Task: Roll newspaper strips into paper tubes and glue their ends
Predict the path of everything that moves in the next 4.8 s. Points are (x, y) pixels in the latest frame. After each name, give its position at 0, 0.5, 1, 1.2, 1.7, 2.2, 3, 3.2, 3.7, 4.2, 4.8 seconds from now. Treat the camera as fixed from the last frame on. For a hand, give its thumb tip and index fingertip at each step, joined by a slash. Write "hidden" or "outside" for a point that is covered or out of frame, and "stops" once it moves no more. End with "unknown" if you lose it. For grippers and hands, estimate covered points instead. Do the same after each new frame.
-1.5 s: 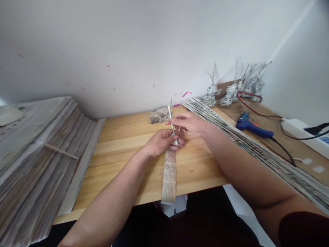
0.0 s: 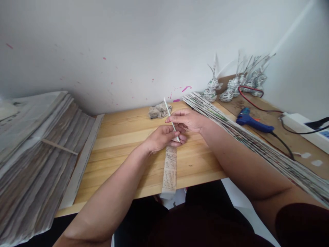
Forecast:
partly rolled newspaper strip: (175, 140) (176, 140) (175, 140) (175, 141) (176, 143) (167, 129) (166, 131) (166, 131) (165, 131) (173, 135) (176, 139)
left hand: (183, 132)/(185, 132) (183, 133)/(186, 133) (183, 132)/(186, 133) (184, 133)/(185, 134) (185, 135)/(186, 136) (169, 120)/(173, 120) (161, 118)/(165, 116) (160, 118)/(165, 116) (161, 119)/(166, 117) (175, 127)/(182, 129) (184, 132)/(187, 133)
right hand: (167, 119)/(168, 122) (168, 117)/(173, 119) (169, 114)/(171, 119) (169, 120)/(170, 125) (169, 117)/(168, 124) (168, 121)/(170, 119) (164, 126)/(167, 128) (164, 124)/(168, 126) (165, 125)/(168, 128) (168, 117)/(161, 123) (166, 121)/(168, 124)

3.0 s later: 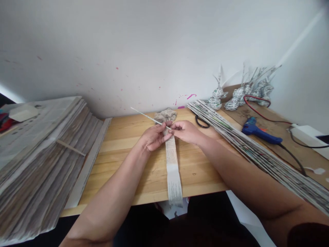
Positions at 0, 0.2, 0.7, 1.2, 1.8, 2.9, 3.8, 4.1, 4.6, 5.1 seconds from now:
partly rolled newspaper strip: (170, 137) (171, 137) (169, 138) (177, 143) (181, 147) (181, 147) (180, 148) (176, 141) (170, 136) (170, 134)
left hand: (166, 125)/(170, 123) (165, 125)/(170, 123) (166, 126)/(171, 124) (180, 134)/(187, 136) (188, 140)/(192, 141) (188, 141)/(192, 142) (189, 141)/(192, 143) (179, 131)/(184, 133) (167, 123)/(171, 124) (164, 124)/(169, 123)
right hand: (169, 132)/(172, 135) (169, 131)/(173, 133) (170, 131)/(173, 135) (173, 125)/(166, 130) (171, 128)/(173, 131) (175, 128)/(172, 132) (173, 128)/(173, 132) (174, 120)/(174, 126) (167, 130)/(170, 134) unknown

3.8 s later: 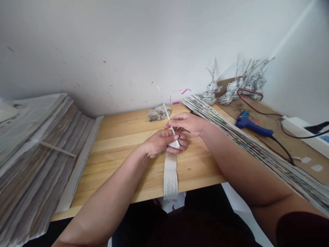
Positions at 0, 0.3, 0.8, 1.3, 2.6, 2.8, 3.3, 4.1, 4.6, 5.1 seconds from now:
partly rolled newspaper strip: (174, 144) (170, 137) (164, 133) (164, 130) (160, 131) (159, 130) (165, 131) (170, 137) (173, 141) (175, 142)
left hand: (183, 136)/(186, 138) (173, 127)/(178, 129) (161, 119)/(165, 120) (158, 120)/(163, 118) (159, 120)/(159, 118) (157, 118)/(156, 116) (166, 123)/(166, 121) (176, 130)/(178, 126) (181, 134)/(180, 134) (183, 135)/(183, 136)
right hand: (166, 123)/(167, 128) (167, 115)/(168, 122) (161, 127)/(164, 130) unknown

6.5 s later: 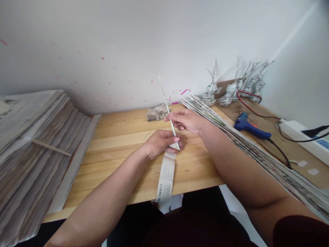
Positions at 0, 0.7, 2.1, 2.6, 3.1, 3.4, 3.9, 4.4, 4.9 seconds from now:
right hand: (167, 117)/(168, 122) (168, 116)/(170, 122) (168, 118)/(167, 125) (167, 122)/(168, 128) (170, 123)/(170, 128) (170, 120)/(170, 125) (170, 124)/(173, 127) (171, 122)/(167, 127) (170, 122)/(169, 127)

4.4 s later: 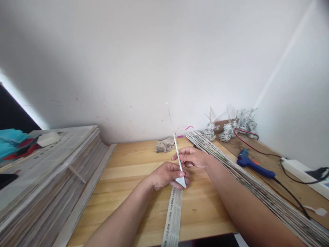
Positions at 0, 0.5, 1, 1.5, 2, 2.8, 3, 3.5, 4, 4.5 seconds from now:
partly rolled newspaper strip: (181, 180) (182, 179) (181, 179) (182, 180) (178, 174) (177, 161) (170, 158) (167, 153) (163, 154) (161, 155)
left hand: (187, 175)/(189, 177) (186, 174)/(189, 175) (186, 173)/(189, 174) (187, 175)/(189, 176) (186, 171)/(182, 170) (162, 182)/(165, 169) (133, 166)/(135, 158) (156, 156)/(158, 155) (164, 155)/(164, 155) (164, 155)/(163, 155)
right hand: (178, 157)/(175, 160) (177, 156)/(176, 160) (177, 157)/(177, 161) (178, 160)/(177, 163) (176, 166)/(176, 163) (176, 155)/(180, 152) (172, 155)/(177, 152) (169, 153)/(174, 153) (165, 155)/(168, 157) (164, 156)/(167, 157)

